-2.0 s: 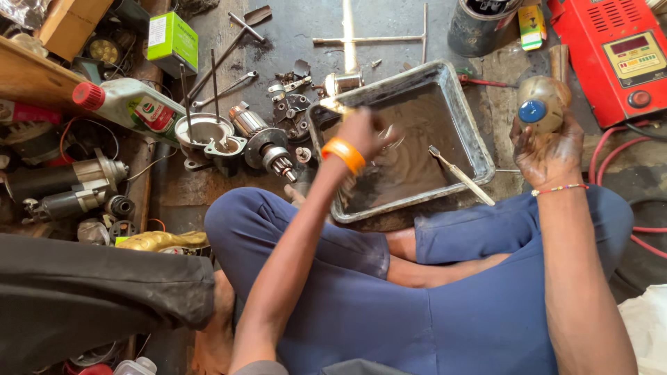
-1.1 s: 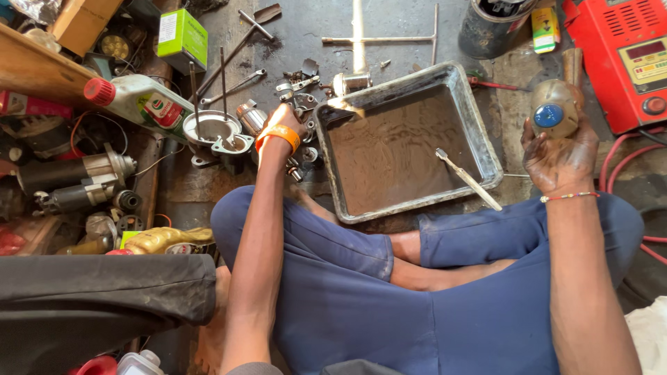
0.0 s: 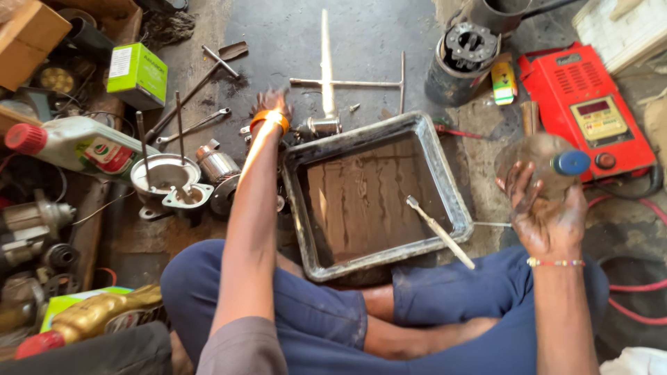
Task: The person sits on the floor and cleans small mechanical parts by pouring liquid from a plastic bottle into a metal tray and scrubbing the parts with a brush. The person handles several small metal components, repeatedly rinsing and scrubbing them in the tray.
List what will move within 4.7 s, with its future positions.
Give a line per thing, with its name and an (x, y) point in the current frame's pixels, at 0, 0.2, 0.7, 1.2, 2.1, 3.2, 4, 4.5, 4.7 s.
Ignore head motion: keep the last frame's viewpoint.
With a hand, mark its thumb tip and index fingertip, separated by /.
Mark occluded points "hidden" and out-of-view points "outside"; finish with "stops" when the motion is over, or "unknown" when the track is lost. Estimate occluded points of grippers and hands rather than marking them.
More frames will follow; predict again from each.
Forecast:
clear plastic bottle with blue cap: (537, 165) (536, 169) (550, 155) (566, 151) (578, 158) stops
white toothbrush: (441, 232) (441, 232) (441, 232) (441, 232) (433, 220) (439, 214) stops
small dark metal part: hidden hidden (334, 183) (366, 200) (374, 194) (419, 229) (406, 210) (399, 199) (401, 200)
left hand: (287, 105)/(285, 93) (282, 105)/(284, 104) (342, 187)/(342, 180) (371, 204)/(363, 185) (374, 212)/(373, 191) (417, 249)/(426, 218) (383, 210)/(384, 182) (386, 216)/(388, 186) (386, 212)/(405, 191)
right hand: (581, 165)/(510, 168) (574, 169)/(500, 178) (578, 160)/(503, 167) (601, 153)/(505, 171) (427, 229)/(437, 206) (438, 231)/(440, 213) stops

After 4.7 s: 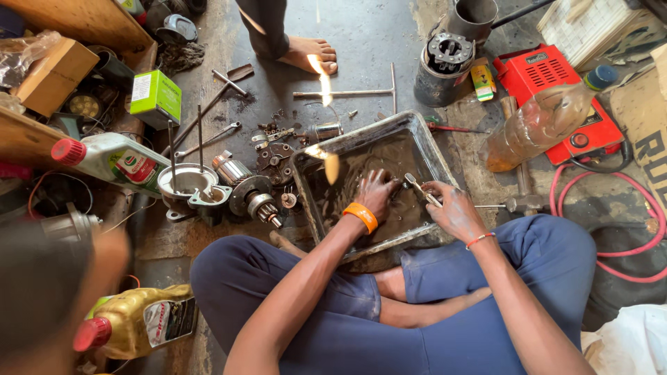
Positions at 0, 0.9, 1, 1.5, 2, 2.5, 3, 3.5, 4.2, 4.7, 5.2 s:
white toothbrush: (428, 197) (427, 192) (427, 195) (398, 191) (392, 191) (395, 189) (395, 185) (395, 186) (409, 184) (402, 183) (396, 192)
small dark metal part: (396, 184) (378, 178) (376, 178) (366, 175) (368, 182) (372, 183) (373, 180) (373, 180) (369, 170) (378, 176) (382, 184)
left hand: (383, 197)/(399, 176) (387, 200)/(379, 170) (381, 191)/(375, 171) (377, 184)/(368, 172) (370, 184)/(369, 173) (372, 190)/(366, 183) (374, 189)/(365, 184) (374, 190)/(367, 185) (364, 170)/(350, 151) (385, 184)/(375, 165) (389, 191)/(361, 155)
right hand: (429, 205)/(426, 186) (429, 202)/(428, 188) (427, 201)/(426, 189) (407, 201)/(397, 190) (401, 201)/(392, 192) (402, 202)/(396, 192) (401, 198)/(398, 191) (402, 198)/(394, 187) (415, 197)/(407, 184) (407, 195)/(401, 184) (397, 199)/(392, 190)

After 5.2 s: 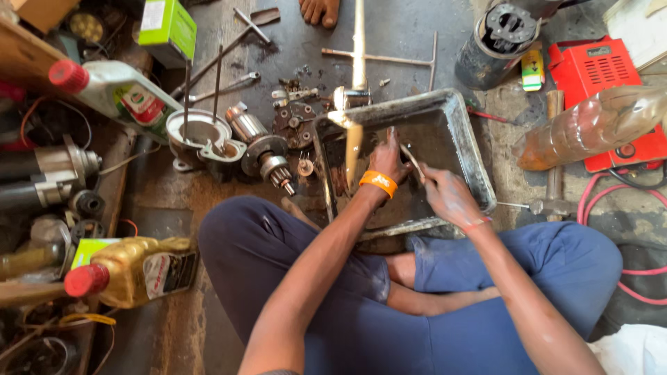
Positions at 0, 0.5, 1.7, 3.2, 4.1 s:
left hand: (410, 165)/(388, 122) (408, 164)/(389, 126) (409, 160)/(391, 125) (399, 160)/(393, 144) (405, 161)/(395, 152)

